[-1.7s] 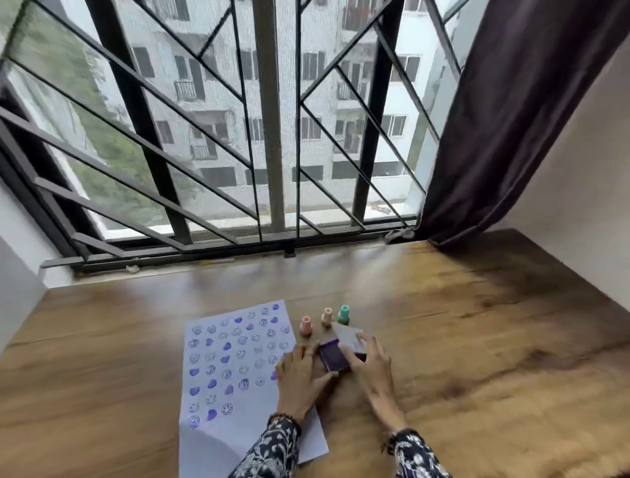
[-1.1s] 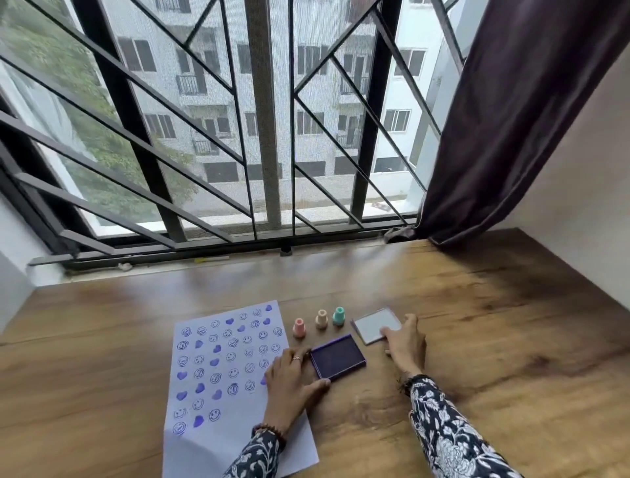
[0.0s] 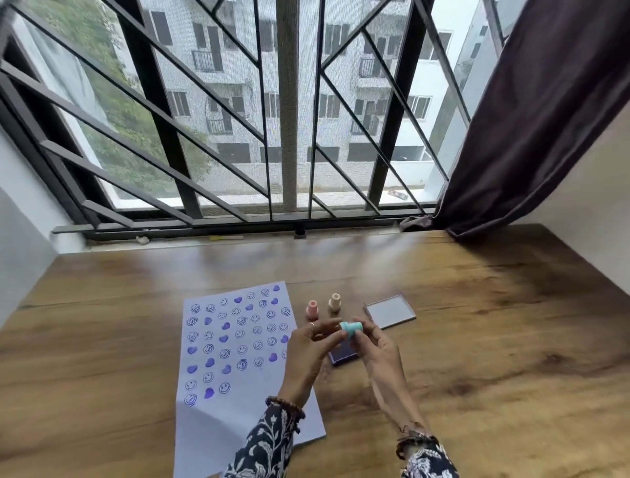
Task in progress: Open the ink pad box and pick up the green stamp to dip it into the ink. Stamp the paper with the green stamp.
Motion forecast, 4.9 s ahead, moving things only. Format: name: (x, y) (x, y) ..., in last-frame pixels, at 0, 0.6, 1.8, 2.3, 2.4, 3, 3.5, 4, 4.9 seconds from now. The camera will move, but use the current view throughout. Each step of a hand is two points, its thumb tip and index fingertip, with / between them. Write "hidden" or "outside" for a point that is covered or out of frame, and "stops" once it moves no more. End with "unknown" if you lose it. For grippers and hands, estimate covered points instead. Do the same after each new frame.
green stamp: (351, 328) (360, 335) (340, 345) (340, 345) (315, 355) (232, 387) (231, 384) (232, 381) (339, 351)
round stamp cap with yellow smiley: (344, 327) (313, 352) stops
left hand: (346, 334)/(346, 321) (318, 359)/(315, 333) (338, 361)/(323, 325) (301, 365)/(287, 327) (262, 373)/(253, 339) (221, 408)/(200, 365) (220, 409)/(199, 368) (219, 410)/(199, 370) (324, 362)/(317, 327)
right hand: (355, 330)/(350, 319) (366, 336)/(362, 328) (345, 343)/(344, 341) (337, 347)/(339, 341) (308, 356)/(313, 352) (228, 388)/(237, 379) (231, 378)/(241, 372) (241, 378)/(245, 377) (337, 350)/(336, 352)

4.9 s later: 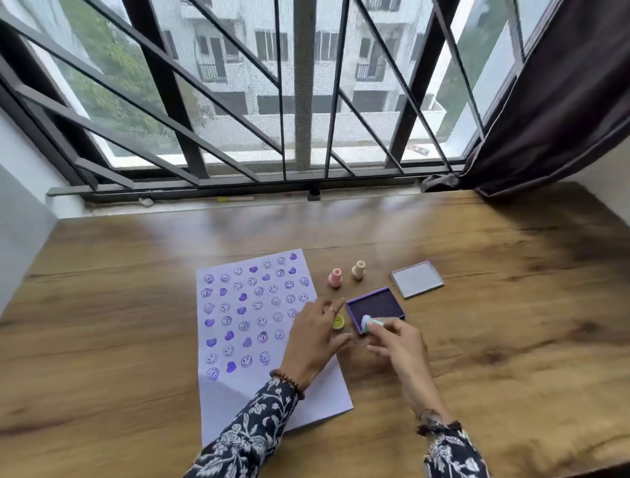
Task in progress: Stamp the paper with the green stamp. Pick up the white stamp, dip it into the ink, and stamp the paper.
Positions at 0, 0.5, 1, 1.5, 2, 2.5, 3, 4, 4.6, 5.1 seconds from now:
green stamp: (370, 323) (369, 313) (365, 310) (297, 341) (288, 352) (286, 352) (327, 313) (369, 309) (374, 277) (378, 272)
round stamp cap with yellow smiley: (338, 322) (338, 322) (338, 322) (338, 322) (338, 322) (338, 322) (344, 318) (358, 309) hidden hidden
left hand: (351, 332)/(342, 297) (364, 329)/(346, 294) (366, 327)/(347, 296) (270, 372)/(236, 313) (259, 380)/(231, 334) (265, 392)/(231, 334) (259, 373)/(226, 317) (360, 312)/(368, 304) (364, 303)/(351, 280) (333, 325)/(325, 296)
right hand: (367, 321)/(366, 324) (366, 327)/(371, 320) (370, 304)/(369, 301) (286, 342)/(290, 331) (282, 371)/(286, 355) (301, 388)/(286, 365) (315, 312)/(315, 311) (371, 310)/(372, 299) (378, 274)/(376, 271) (365, 258)/(357, 244)

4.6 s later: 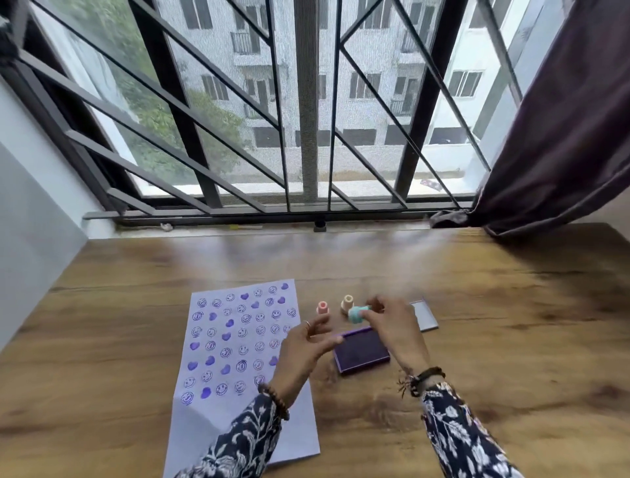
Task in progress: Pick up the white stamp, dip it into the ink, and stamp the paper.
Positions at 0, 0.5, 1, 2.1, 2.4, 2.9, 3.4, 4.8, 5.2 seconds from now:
green stamp: (358, 313) (366, 308) (373, 303) stops
white stamp: (348, 304) (348, 304) (342, 335) (356, 354) (354, 355) (348, 348) (280, 385) (305, 367) (326, 340)
small white stamp cap: hidden hidden (332, 335) (330, 364) (331, 369) (241, 340) (218, 350) (288, 364) (314, 339)
left hand: (340, 339)/(332, 315) (311, 359)/(308, 328) (329, 333)/(335, 328) (330, 368)/(334, 357) (329, 373)/(333, 361) (242, 343)/(245, 331) (219, 358)/(218, 342) (287, 368)/(294, 362) (318, 343)/(321, 330)
right hand: (361, 310)/(359, 307) (351, 293)/(345, 278) (338, 330)/(331, 326) (349, 352)/(347, 354) (349, 341)/(349, 346) (334, 345)/(334, 348) (265, 379)/(269, 382) (295, 374)/(297, 364) (322, 338)/(322, 337)

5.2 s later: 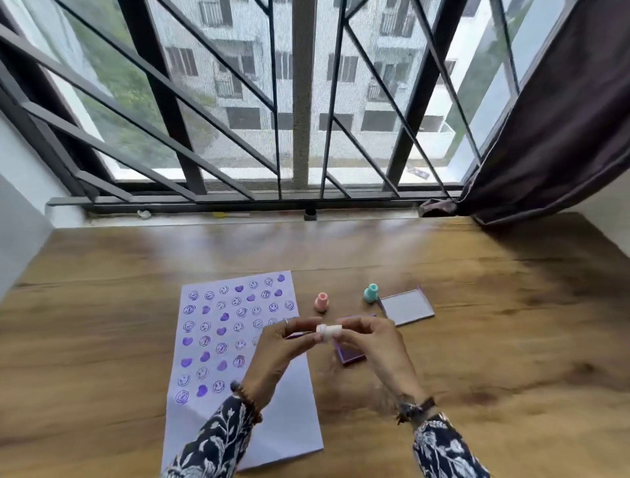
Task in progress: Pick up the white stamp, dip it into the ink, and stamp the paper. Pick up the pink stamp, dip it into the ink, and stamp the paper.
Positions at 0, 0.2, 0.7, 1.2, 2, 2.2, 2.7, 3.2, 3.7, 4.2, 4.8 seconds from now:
white stamp: (331, 332) (345, 298) stops
pink stamp: (322, 302) (322, 302) (311, 304) (327, 326) (354, 337) (355, 338) (292, 371) (293, 364) (283, 351) (311, 337) (320, 310)
small pink stamp cap: hidden hidden hidden (319, 324) (248, 323) (234, 336) (228, 340) (228, 339) (265, 345) (300, 337) hidden
left hand: (325, 336)/(327, 323) (313, 332)/(312, 314) (282, 327)/(287, 317) (321, 324)/(323, 316) (249, 325)/(253, 313) (237, 339)/(239, 328) (229, 345)/(230, 333) (228, 341)/(233, 332) (261, 346)/(268, 340) (302, 339)/(305, 328) (326, 322)/(315, 310)
right hand: (329, 331)/(330, 330) (348, 291)/(344, 286) (312, 298)/(311, 298) (330, 318)/(321, 326) (353, 333)/(353, 335) (352, 333)/(355, 336) (290, 362)/(293, 364) (290, 366)/(296, 371) (276, 351)/(283, 342) (303, 336)/(307, 329) (425, 309)/(422, 308)

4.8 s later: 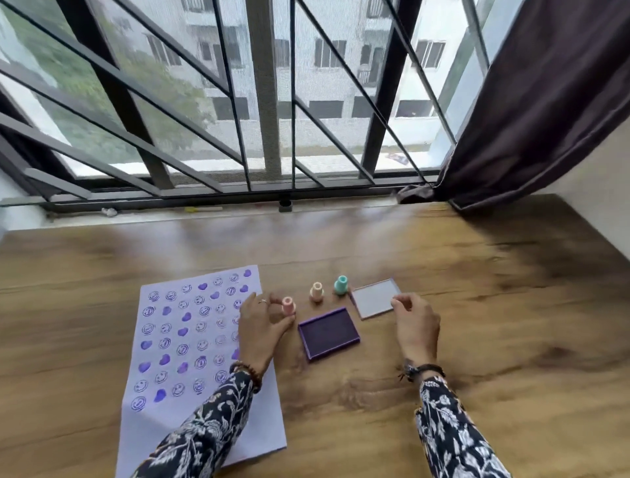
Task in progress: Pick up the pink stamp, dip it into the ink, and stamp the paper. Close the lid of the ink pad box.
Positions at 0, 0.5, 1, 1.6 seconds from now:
clear whitish ink pad lid: (376, 298) (381, 294) (339, 336) (329, 344)
left hand: (295, 317)/(283, 306) (299, 339)/(280, 318) (317, 353)/(298, 312) (310, 357)/(302, 316)
right hand: (395, 299)/(393, 299) (415, 294)/(413, 295) (316, 368)/(316, 357) (307, 356)/(334, 329)

